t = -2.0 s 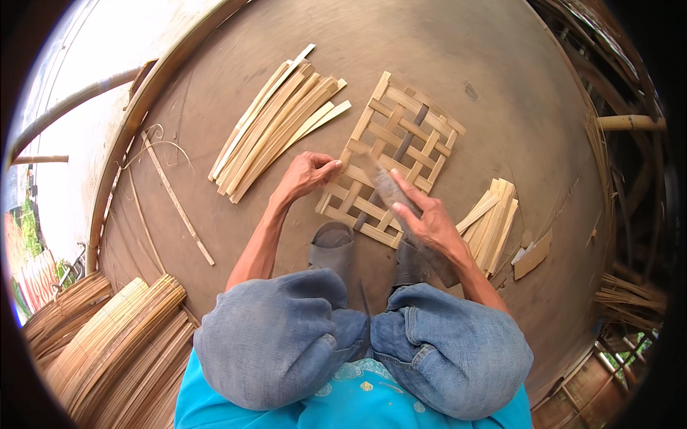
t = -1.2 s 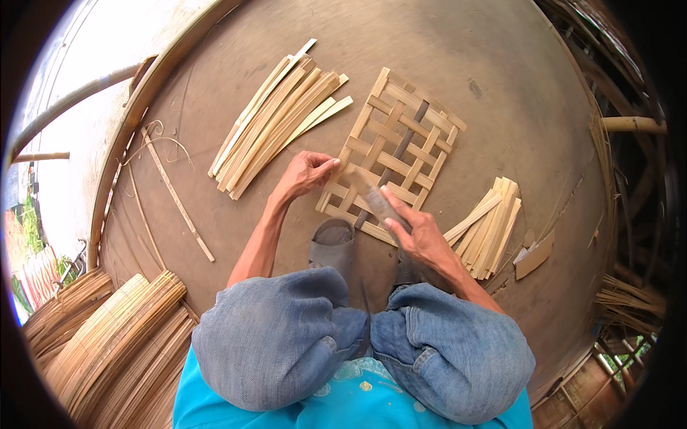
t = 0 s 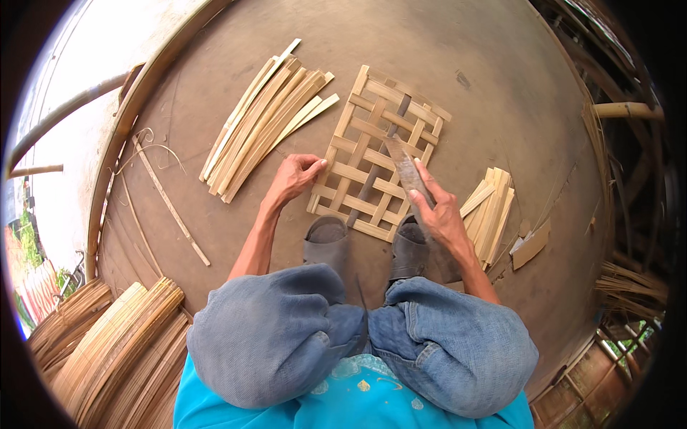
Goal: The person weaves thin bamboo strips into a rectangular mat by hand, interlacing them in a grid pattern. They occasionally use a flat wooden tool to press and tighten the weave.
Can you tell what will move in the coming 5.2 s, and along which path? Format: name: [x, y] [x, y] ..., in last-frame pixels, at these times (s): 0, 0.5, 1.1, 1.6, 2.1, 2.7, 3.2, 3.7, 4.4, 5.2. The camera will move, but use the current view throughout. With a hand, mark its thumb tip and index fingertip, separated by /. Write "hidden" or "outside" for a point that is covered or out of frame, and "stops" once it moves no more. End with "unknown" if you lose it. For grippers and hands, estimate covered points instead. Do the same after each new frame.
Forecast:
flat wooden tool: [423, 204] [433, 235] [445, 221] [436, 227] [429, 236] [403, 221] [411, 210] [411, 225] [444, 192] [424, 212]
left hand: [325, 163]/[324, 167] [343, 162]/[340, 163] [342, 160]/[339, 159] [339, 162]/[338, 162] [340, 160]/[339, 164] [311, 153]/[329, 161] [312, 156]/[325, 165] [332, 162]/[330, 165] [340, 138]/[343, 152] [339, 142]/[340, 157]
right hand: [413, 194]/[417, 161] [420, 225]/[415, 195] [432, 206]/[440, 174] [423, 216]/[429, 182] [414, 227]/[414, 196] [379, 208]/[377, 172] [392, 192]/[398, 155] [394, 218]/[393, 185] [432, 166]/[442, 136] [409, 185]/[413, 151]

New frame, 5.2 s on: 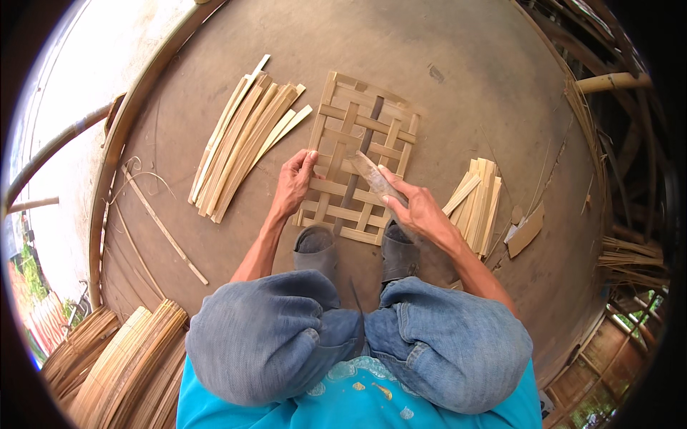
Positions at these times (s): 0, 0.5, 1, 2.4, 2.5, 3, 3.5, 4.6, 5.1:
flat wooden tool: [406, 212] [424, 214] [423, 203] [420, 196] [415, 196] [422, 185] [425, 180] [437, 202] [428, 211]
left hand: [315, 153]/[319, 167] [313, 152]/[317, 167] [314, 153]/[316, 168] [331, 125]/[333, 134] [331, 126]/[333, 134] [330, 126]/[330, 135] [329, 128]/[329, 137] [328, 140]/[329, 141] [328, 138]/[328, 143]
right hand: [388, 188]/[389, 153] [406, 197]/[406, 161] [405, 185]/[405, 151] [396, 176]/[393, 143] [395, 175]/[392, 143] [400, 161]/[402, 128] [404, 159]/[410, 125] [424, 172]/[424, 139] [411, 197]/[405, 167]

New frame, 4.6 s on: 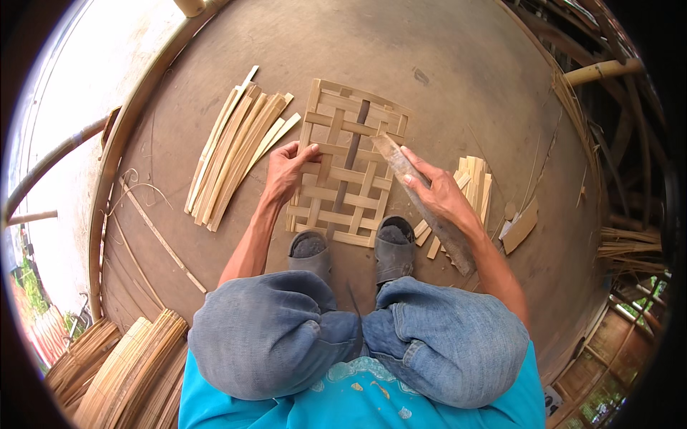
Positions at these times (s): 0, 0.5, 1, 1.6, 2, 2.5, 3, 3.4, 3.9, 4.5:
flat wooden tool: [426, 201] [418, 210] [426, 196] [425, 202] [424, 197] [429, 194] [431, 184] [437, 185] [426, 201] [457, 195]
left hand: [316, 146]/[318, 147] [316, 144]/[317, 149] [315, 144]/[316, 148] [315, 143]/[317, 150] [321, 125]/[320, 124] [324, 116]/[333, 124] [318, 119]/[327, 126] [320, 119]/[330, 127] [318, 120]/[330, 127] [328, 116]/[333, 125]
right hand: [411, 171]/[410, 139] [400, 198]/[392, 168] [407, 172]/[404, 141] [407, 175]/[405, 143] [408, 179]/[404, 147] [410, 161]/[412, 130] [410, 164]/[411, 130] [410, 161]/[410, 128] [405, 180]/[402, 146] [439, 170]/[439, 140]

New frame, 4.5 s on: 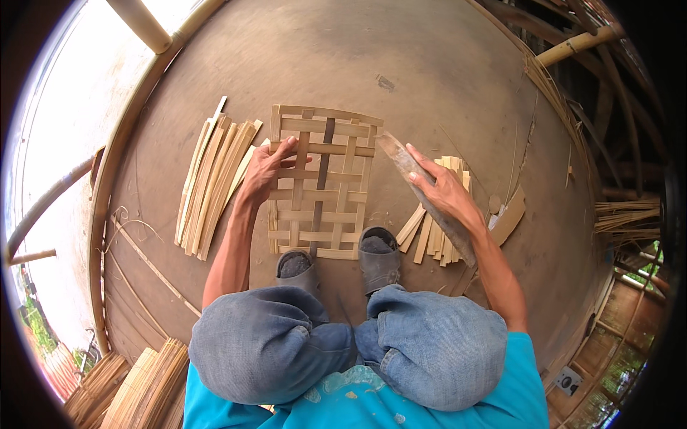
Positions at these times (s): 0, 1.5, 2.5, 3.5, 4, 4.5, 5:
flat wooden tool: [432, 198] [404, 195] [403, 196] [394, 203] [369, 186] [423, 193] [384, 209]
left hand: [293, 139]/[302, 146] [291, 140]/[302, 147] [291, 142]/[301, 149] [292, 145]/[303, 153] [269, 141]/[291, 162] [276, 150]/[293, 166] [276, 156]/[286, 167]
right hand: [411, 176]/[407, 145] [381, 173]/[379, 139] [382, 176]/[383, 142] [376, 181]/[375, 149] [340, 172]/[332, 139] [396, 173]/[392, 141] [366, 198]/[358, 168]

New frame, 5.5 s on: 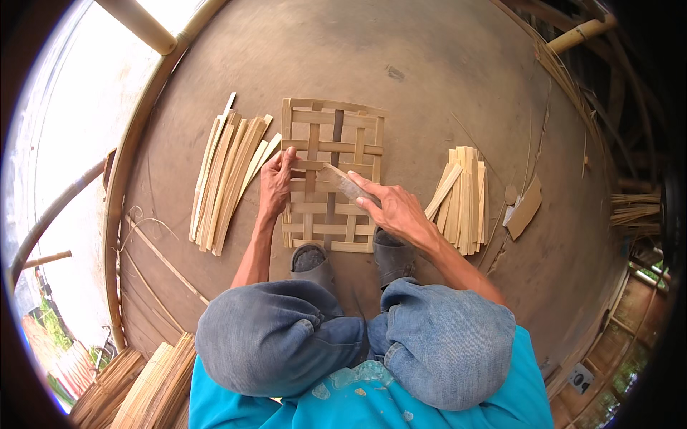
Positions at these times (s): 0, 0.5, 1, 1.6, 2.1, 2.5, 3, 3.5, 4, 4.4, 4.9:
flat wooden tool: [386, 217] [385, 207] [422, 180] [433, 137] [424, 168] [426, 162] [442, 183] [436, 196] stops
left hand: [292, 148]/[301, 163] [290, 148]/[298, 164] [299, 113]/[302, 127] [302, 111]/[306, 116] [302, 111]/[308, 117] [302, 112]/[307, 118] [301, 111]/[308, 118] stops
right hand: [362, 199]/[354, 170] [363, 189]/[359, 159] [397, 147]/[393, 119] [400, 120]/[397, 92] [397, 138]/[393, 111] [397, 129]/[392, 101] [427, 159]/[426, 133] [399, 121]/[402, 111] [367, 107]/[365, 109] stops

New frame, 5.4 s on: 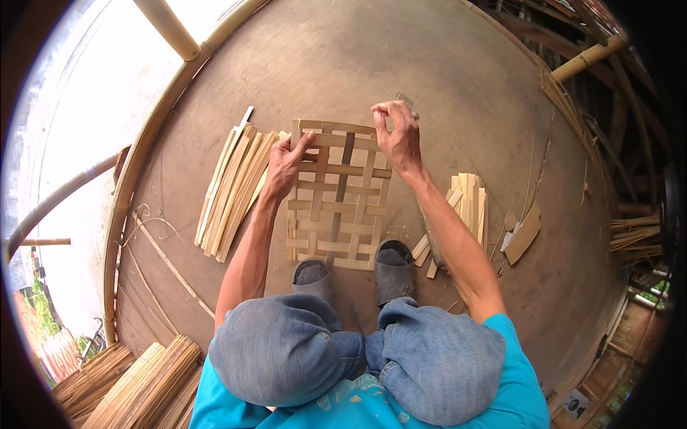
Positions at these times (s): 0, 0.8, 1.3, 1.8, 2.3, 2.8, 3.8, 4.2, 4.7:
thin bamboo strip: [348, 127] [346, 127] [343, 126] [340, 127] [344, 127] [343, 124] [411, 141] stops
thin bamboo strip: [347, 142] [347, 142] [348, 141] [346, 143] [350, 143] [349, 142] [348, 144] [354, 121] [433, 93]
left hand: [313, 132]/[318, 139] [313, 133]/[320, 136] [314, 134]/[322, 136] [314, 134]/[323, 138] [315, 133]/[324, 138] [314, 133]/[323, 138] [323, 155]/[320, 150] [326, 155]/[326, 155] [325, 154]/[324, 154]
right hand: [373, 118]/[371, 111] [326, 127]/[331, 132] [335, 127]/[334, 127] [336, 131]/[337, 127] [337, 125]/[335, 127] [336, 126]/[335, 125] [347, 138]/[351, 122] [340, 134]/[344, 120] [423, 83]/[429, 85]

